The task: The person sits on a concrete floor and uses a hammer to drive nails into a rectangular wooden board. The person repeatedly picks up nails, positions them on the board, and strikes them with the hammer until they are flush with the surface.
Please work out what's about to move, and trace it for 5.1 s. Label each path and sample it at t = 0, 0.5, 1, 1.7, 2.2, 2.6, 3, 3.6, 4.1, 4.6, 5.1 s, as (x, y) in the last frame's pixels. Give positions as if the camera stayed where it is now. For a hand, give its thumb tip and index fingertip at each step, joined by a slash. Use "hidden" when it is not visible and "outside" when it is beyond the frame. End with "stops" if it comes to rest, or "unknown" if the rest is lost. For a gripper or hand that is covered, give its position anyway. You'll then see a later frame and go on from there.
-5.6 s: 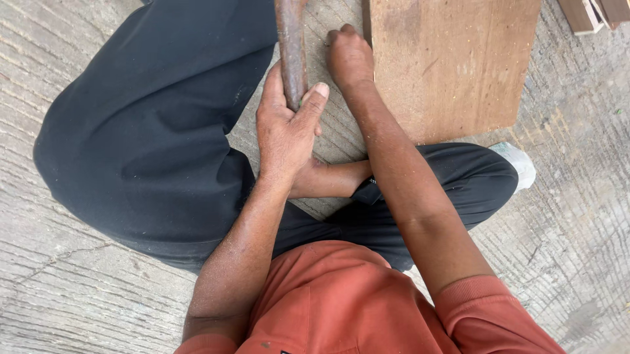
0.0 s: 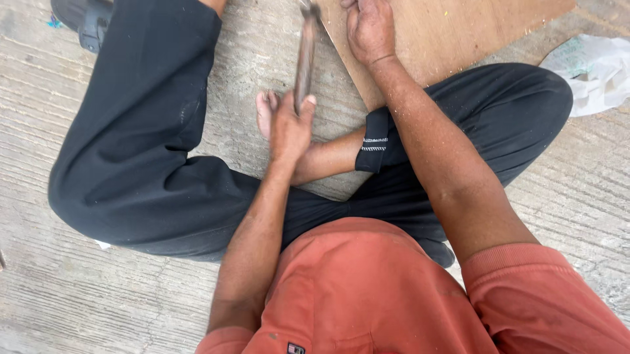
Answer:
hammer with wooden handle: (305, 61) (302, 59) (304, 55) (303, 96) (302, 97) (302, 96) (302, 95) (303, 96) (299, 53) (302, 32) (294, 30)
left hand: (312, 103)/(295, 87) (316, 103)/(293, 82) (313, 103)/(293, 89) (325, 111)/(325, 115) (326, 108)/(324, 114) (326, 108)/(324, 111) (326, 109)/(323, 109) (329, 110)/(323, 111) (324, 101)/(304, 85) (312, 82)/(295, 66) (305, 79)/(287, 59)

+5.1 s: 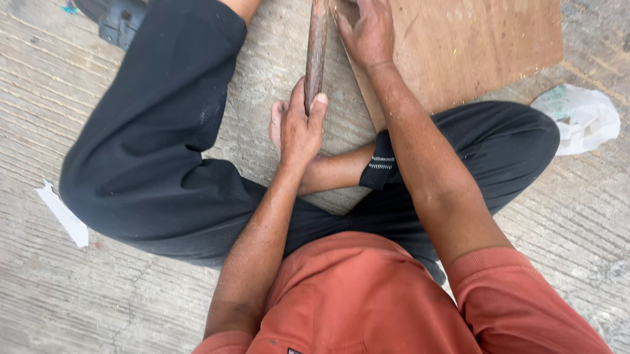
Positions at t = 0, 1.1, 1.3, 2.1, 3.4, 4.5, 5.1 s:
hammer with wooden handle: (316, 51) (309, 42) (325, 59) (311, 45) (300, 91) (303, 90) (305, 90)
left hand: (322, 97)/(304, 77) (315, 97)/(289, 80) (331, 99)/(309, 66) (317, 93)/(294, 74) (325, 114)/(316, 112) (333, 106)/(326, 106) (334, 107)/(327, 107)
right hand: (340, 11)/outside (359, 27)/outside (356, 29)/outside (364, 25)/outside (555, 124)/(550, 116) (476, 17)/(469, 20) (475, 16)/(475, 20)

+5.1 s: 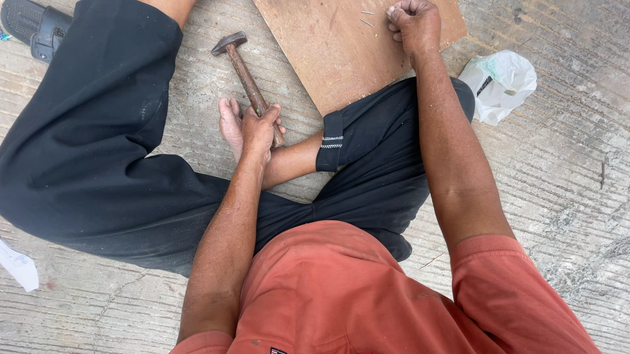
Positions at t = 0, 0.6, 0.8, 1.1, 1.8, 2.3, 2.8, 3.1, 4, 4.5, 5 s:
hammer with wooden handle: (250, 86) (247, 82) (261, 73) (276, 55) (245, 22) (262, 84) (260, 86) (261, 87) (261, 86) (260, 86) (271, 79)
rectangular wooden board: (356, 22) (356, 22) (356, 22) (359, 18) outside (359, 10) stops
small steel nail: hidden (342, 34) hidden hidden hidden (297, 42) (291, 34) (289, 34) (282, 33) (279, 34) (277, 37)
left hand: (279, 98)/(274, 100) (275, 97)/(267, 101) (292, 96)/(281, 92) (310, 81)/(298, 72) (269, 48)/(255, 34) (290, 101)/(285, 97) (284, 101)/(282, 97) (286, 104)/(283, 99) (286, 105)/(283, 99) (286, 104)/(281, 104) (288, 127)/(267, 107)
right hand: (387, 3)/(388, 7) (337, 30)/(337, 27) (322, 52)/(321, 50) (420, 4)/outside (403, 10)/(408, 4) (294, 37)/(294, 16) (290, 32)/(290, 31) (308, 34)/(305, 37) (277, 30)/(277, 23) (277, 33)/(274, 25) (280, 38)/(275, 8)

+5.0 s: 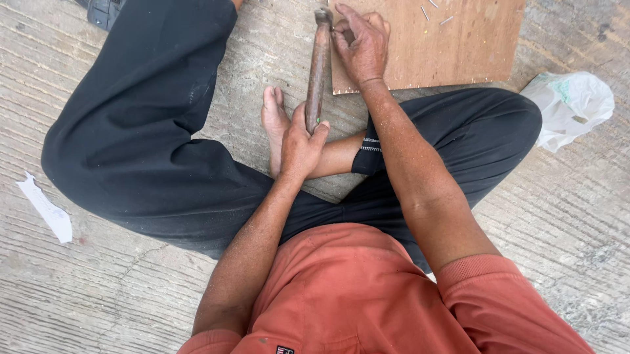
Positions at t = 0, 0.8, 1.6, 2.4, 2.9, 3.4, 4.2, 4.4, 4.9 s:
hammer with wooden handle: (317, 73) (319, 64) (321, 67) (319, 75) (296, 64) (307, 77) (312, 67) (313, 66) (290, 102)
left hand: (327, 125)/(308, 101) (324, 119)/(308, 99) (322, 117)/(305, 96) (322, 122)/(307, 100) (307, 119)/(287, 97) (316, 123)/(301, 103) (317, 117)/(305, 104) (315, 112)/(299, 99) (301, 116)/(293, 98)
right hand: (334, 30)/outside (334, 32)/outside (358, 33)/outside (359, 34)/outside (359, 34)/outside (359, 36)/outside (360, 32)/outside (357, 35)/outside (440, 13)/(443, 0)

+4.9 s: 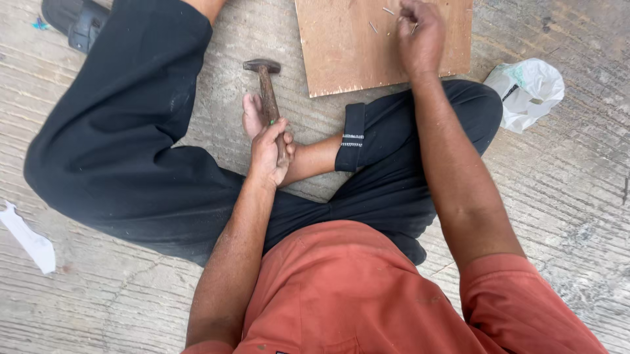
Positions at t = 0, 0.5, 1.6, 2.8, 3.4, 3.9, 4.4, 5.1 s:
hammer with wooden handle: (271, 108) (275, 108) (275, 108) (262, 92) (276, 99) (274, 114) (278, 113) (282, 111)
rectangular wooden board: (384, 20) (384, 34) (387, 40) (369, 71) stops
small steel nail: (413, 27) (413, 27) (413, 27) hidden (353, 40) hidden hidden hidden
left hand: (282, 120)/(273, 105) (290, 117)/(277, 105) (294, 123)/(281, 106) (284, 121)/(262, 97) (294, 133)/(274, 110) (290, 142)/(268, 118) (294, 142)/(269, 118) (298, 145)/(274, 116)
right hand: (400, 17)/(401, 5) (352, 92)/(338, 70) (450, 33)/(479, 13) unknown

